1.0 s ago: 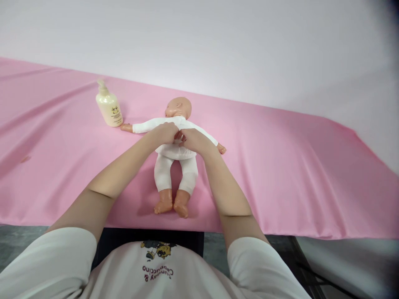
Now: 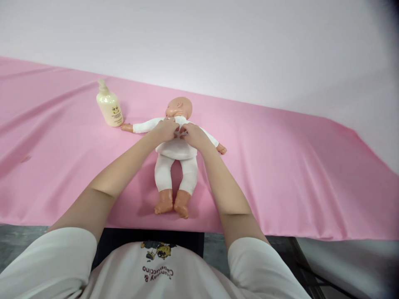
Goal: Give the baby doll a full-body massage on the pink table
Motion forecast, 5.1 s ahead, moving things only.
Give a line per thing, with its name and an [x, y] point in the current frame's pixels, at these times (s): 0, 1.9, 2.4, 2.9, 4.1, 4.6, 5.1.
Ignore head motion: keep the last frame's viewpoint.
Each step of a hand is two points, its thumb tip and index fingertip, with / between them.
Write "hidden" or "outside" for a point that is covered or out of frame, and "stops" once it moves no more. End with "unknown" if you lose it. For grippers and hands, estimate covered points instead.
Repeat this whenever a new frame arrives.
left hand: [176, 134]/[177, 133] [169, 149]/[169, 142] unknown
right hand: [183, 135]/[179, 133] [188, 151]/[184, 147] [191, 147]/[186, 140] [192, 137]/[185, 136] [180, 151]/[176, 148] [183, 140]/[178, 137] [184, 132]/[180, 126]

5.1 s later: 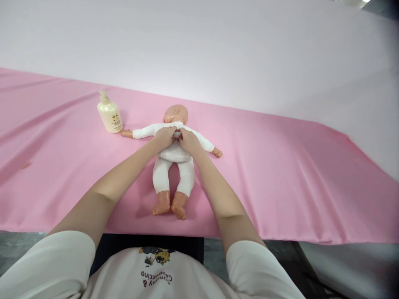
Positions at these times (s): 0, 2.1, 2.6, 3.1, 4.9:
baby doll with white cloth body: [175, 145] [170, 156] stops
left hand: [179, 135]/[179, 131] outside unknown
right hand: [181, 137]/[177, 132] [192, 207]/[199, 188] [195, 207]/[202, 190] [194, 208]/[203, 190] [183, 167]/[183, 155]

